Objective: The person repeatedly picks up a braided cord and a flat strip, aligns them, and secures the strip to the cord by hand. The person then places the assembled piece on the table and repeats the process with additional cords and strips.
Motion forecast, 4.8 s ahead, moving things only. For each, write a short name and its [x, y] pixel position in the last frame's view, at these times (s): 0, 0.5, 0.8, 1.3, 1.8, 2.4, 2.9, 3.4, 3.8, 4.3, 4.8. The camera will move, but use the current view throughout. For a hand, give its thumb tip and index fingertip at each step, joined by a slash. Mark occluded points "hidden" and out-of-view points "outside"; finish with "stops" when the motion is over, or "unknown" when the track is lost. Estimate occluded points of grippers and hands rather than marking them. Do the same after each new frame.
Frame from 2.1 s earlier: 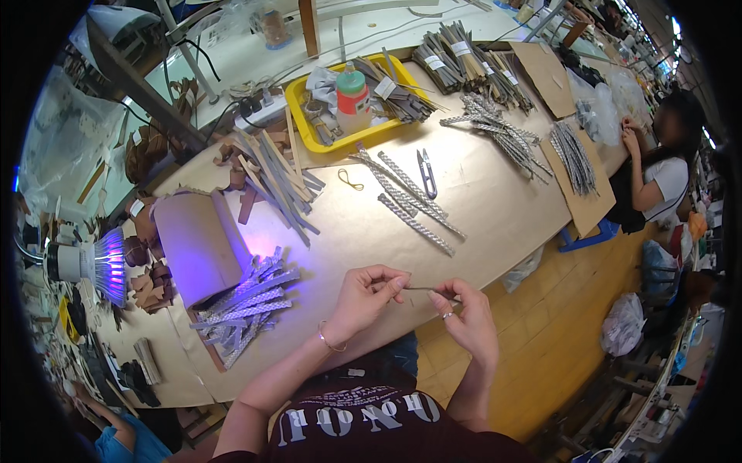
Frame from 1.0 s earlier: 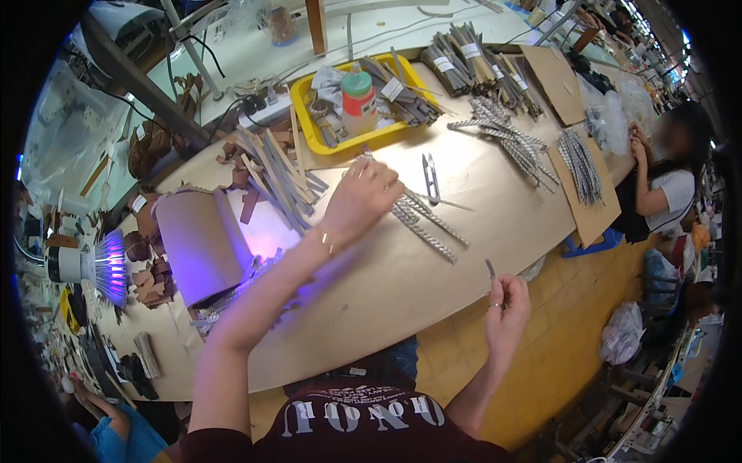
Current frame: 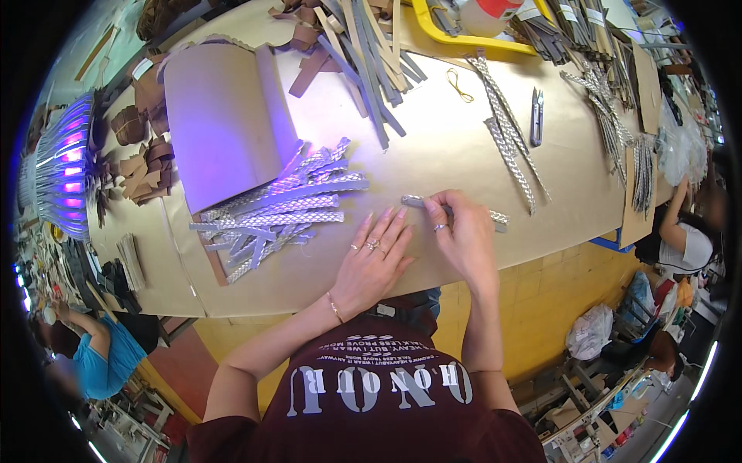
left hand: [406, 261]/[409, 228] [402, 248]/[404, 210] [408, 242]/[407, 198] [406, 241]/[399, 200] [420, 246]/[416, 203] [430, 253]/[421, 200] [445, 248]/[444, 203] [445, 250]/[445, 203] [455, 251]/[462, 209] [459, 252]/[465, 207] [459, 255]/[464, 207]
right hand: [430, 201]/[435, 205] [427, 200]/[435, 203] [425, 201]/[432, 207] [440, 206]/[448, 213] [436, 201]/[446, 208] [464, 208]/[472, 215] [459, 207]/[470, 215] [488, 215]/[492, 227] [486, 213]/[490, 225] [491, 219]/[496, 228] [496, 217]/[495, 229]

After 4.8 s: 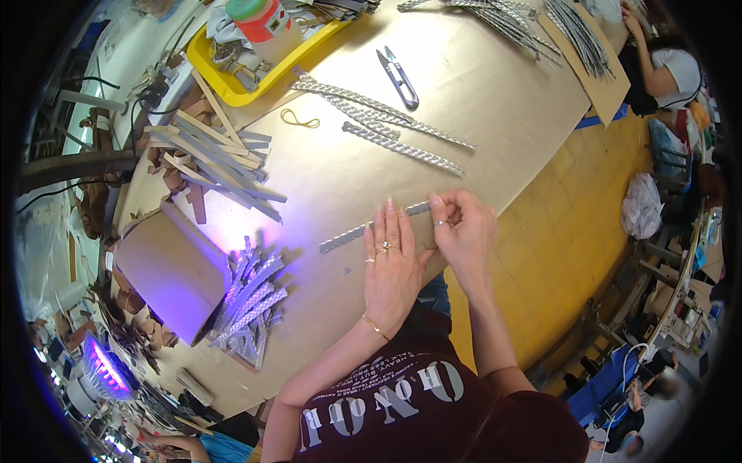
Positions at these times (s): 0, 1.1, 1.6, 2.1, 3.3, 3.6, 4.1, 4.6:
gray flat strip: [380, 226] [380, 225] [391, 216] [259, 302] hidden hidden hidden hidden
silver braided cord: [380, 222] [380, 222] [390, 212] [257, 300] hidden hidden hidden hidden
silver braided cord: [390, 115] [390, 115] [390, 115] [390, 115] [380, 223] [374, 226] [356, 247] [356, 247]
gray flat strip: hidden hidden hidden hidden hidden [237, 150] [290, 161] [347, 254]
left hand: [426, 251]/[397, 209] [430, 249]/[413, 206] [376, 241]/[362, 214] [263, 312]/[249, 303] [388, 264]/[361, 227] [386, 268]/[365, 237] [361, 280]/[350, 259] [302, 266]/[299, 253]
right hand: [432, 199]/[440, 209] [438, 201]/[444, 204] [447, 194]/[462, 180] [432, 121]/[441, 113] [374, 183]/[393, 170] [257, 180]/[270, 157] [302, 182]/[315, 181] [373, 265]/[383, 258]

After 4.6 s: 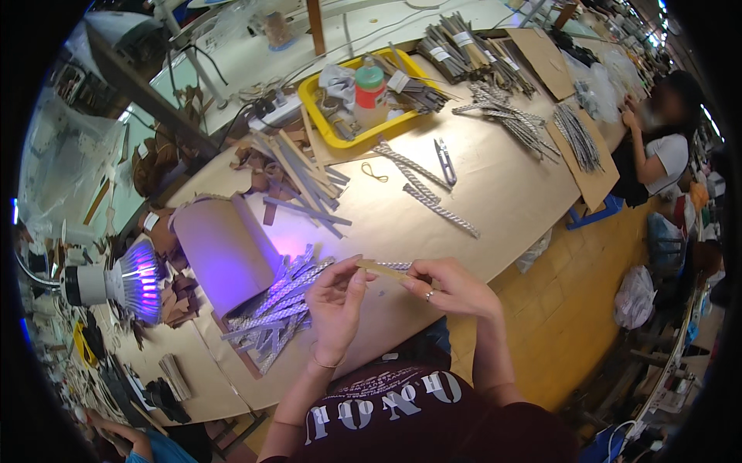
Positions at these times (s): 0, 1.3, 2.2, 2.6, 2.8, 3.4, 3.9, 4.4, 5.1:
gray flat strip: [392, 272] [387, 246] [387, 249] [387, 251] [393, 253] [388, 247] [386, 254] [394, 258] [278, 202]
tan backing paper strip: hidden hidden hidden hidden hidden hidden hidden [411, 259] [531, 209]
left hand: [358, 271]/[358, 261] [385, 274]/[387, 256] [376, 234]/[375, 220] [372, 254]/[378, 243] [381, 262]/[386, 246] [382, 262]/[383, 247] [375, 264]/[376, 250] [368, 254]/[381, 251] [221, 232]/[235, 225]
right hand: [407, 287]/[414, 285] [402, 267]/[402, 262] [394, 260]/[398, 253] [398, 260]/[395, 254] [401, 256]/[398, 255] [397, 255]/[399, 252] [390, 259]/[392, 255] [407, 264]/[403, 232] [555, 214]/[543, 200]

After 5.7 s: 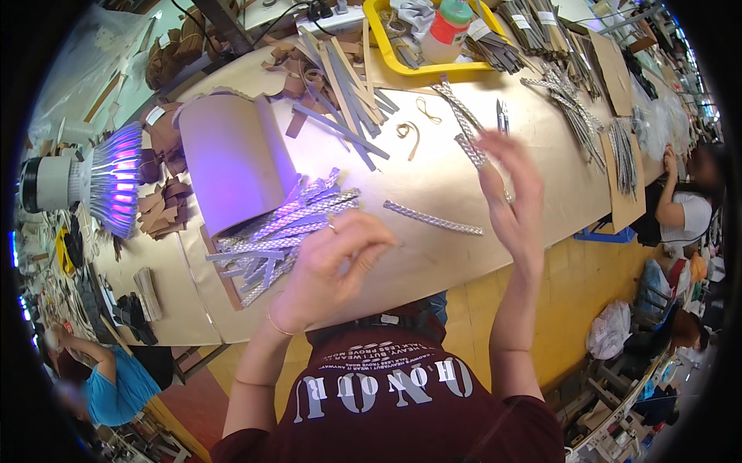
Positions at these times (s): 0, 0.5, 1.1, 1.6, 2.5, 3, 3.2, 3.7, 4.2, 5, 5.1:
gray flat strip: [406, 247] [442, 273] [446, 243] [434, 227] [435, 229] [435, 231] [436, 230] [433, 229] [429, 226] stops
left hand: [384, 250]/[391, 242] [413, 277]/[418, 255] [396, 254]/[391, 237] [391, 250]/[385, 217] [382, 246]/[384, 210] [387, 250]/[394, 212] [397, 253]/[399, 214] [394, 248]/[397, 215] [393, 249]/[404, 219] [398, 248]/[423, 224] [398, 248]/[422, 223]
right hand: [465, 177]/[467, 156] [427, 274]/[424, 274] [426, 234]/[429, 230] [405, 208]/[408, 214] [413, 216]/[421, 221] [421, 220]/[430, 226] [422, 221]/[430, 227] [422, 223]/[429, 227] [446, 231]/[453, 237] stops

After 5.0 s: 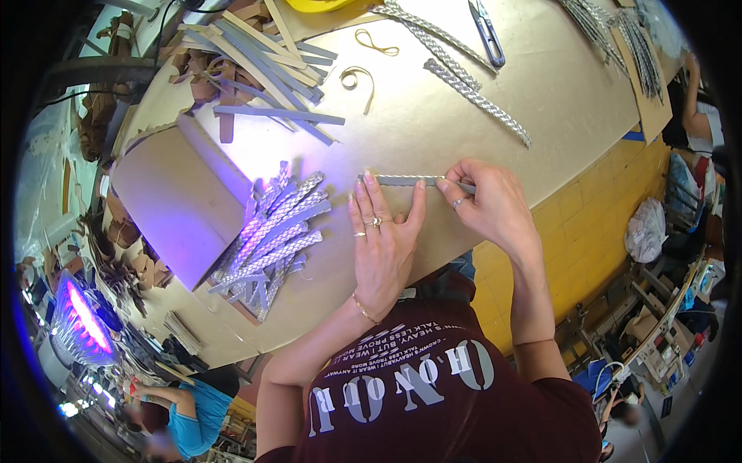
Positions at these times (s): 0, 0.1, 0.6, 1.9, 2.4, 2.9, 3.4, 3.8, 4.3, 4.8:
silver braided cord: [422, 177] [421, 177] [422, 176] [427, 177] [423, 181] [420, 179] [426, 174] [411, 185] [267, 255] hidden
gray flat strip: [422, 182] [421, 181] [422, 180] [425, 182] [421, 186] [417, 184] [423, 178] [412, 186] [270, 253] hidden
silver braided cord: [481, 102] [481, 102] [481, 102] [481, 102] [481, 102] [481, 102] [481, 102] [481, 102] [473, 103] [509, 72]
bundle of silver braided cords: [586, 22] [586, 22] [586, 22] [586, 22] [586, 22] [586, 22] [586, 22] [586, 22] [586, 22] outside
left hand: [397, 214]/[417, 180] [396, 215]/[417, 180] [403, 221]/[422, 179] [408, 214]/[440, 177] [422, 219]/[443, 178] [437, 215]/[451, 174] [440, 207]/[452, 169] [431, 194]/[435, 169] [296, 252]/[269, 233] [430, 230]/[436, 201]
right hand: [446, 184]/[457, 186] [445, 182]/[456, 187] [450, 179]/[464, 181] [484, 172]/[489, 183] [481, 169]/[488, 181] [482, 169]/[493, 183] [498, 162]/[509, 167] [516, 153]/[523, 151] [473, 104]/[484, 97] [552, 23]/outside

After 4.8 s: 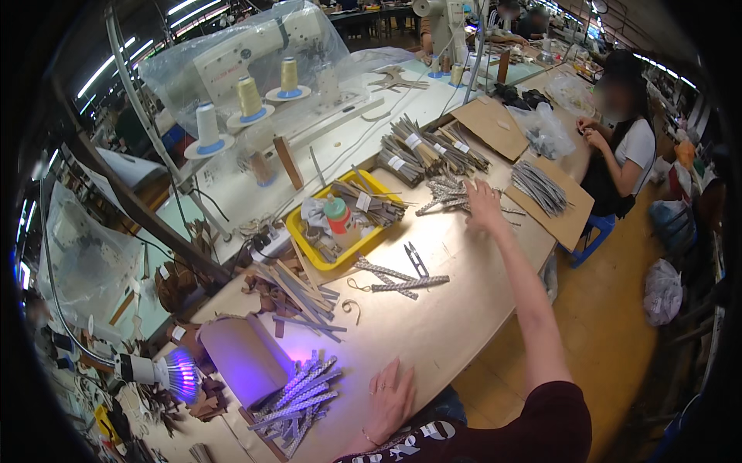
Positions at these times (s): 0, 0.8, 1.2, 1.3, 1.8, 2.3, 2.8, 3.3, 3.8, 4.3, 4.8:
bundle of silver braided cords: [461, 199] [467, 232] [449, 222] [448, 218] [459, 218] [419, 273] [431, 357] [409, 286] [410, 267] [398, 264] [387, 270]
silver braided cord: hidden hidden hidden hidden [453, 269] [453, 269] [453, 269] [441, 248] hidden hidden hidden
small bunch of braided cords: hidden hidden hidden hidden [489, 155] [468, 215] stops
left hand: [413, 389]/[411, 369] [461, 227]/[462, 233] [452, 235]/[450, 228] [450, 231]/[450, 224] [461, 222]/[453, 223] [432, 309]/[434, 284] [458, 406]/[465, 385] [409, 291]/[408, 274] [421, 291]/[408, 250] [425, 323]/[404, 282] [328, 391]/[316, 377]
right hand: [469, 221]/[466, 181] [450, 221]/[453, 210] [447, 219]/[447, 208] [447, 219]/[448, 204] [489, 162]/[491, 153] [471, 240]/[465, 211] [445, 347]/[430, 309] [453, 260]/[452, 253] [434, 264]/[437, 228] [428, 286]/[432, 243] [306, 293]/[317, 283]

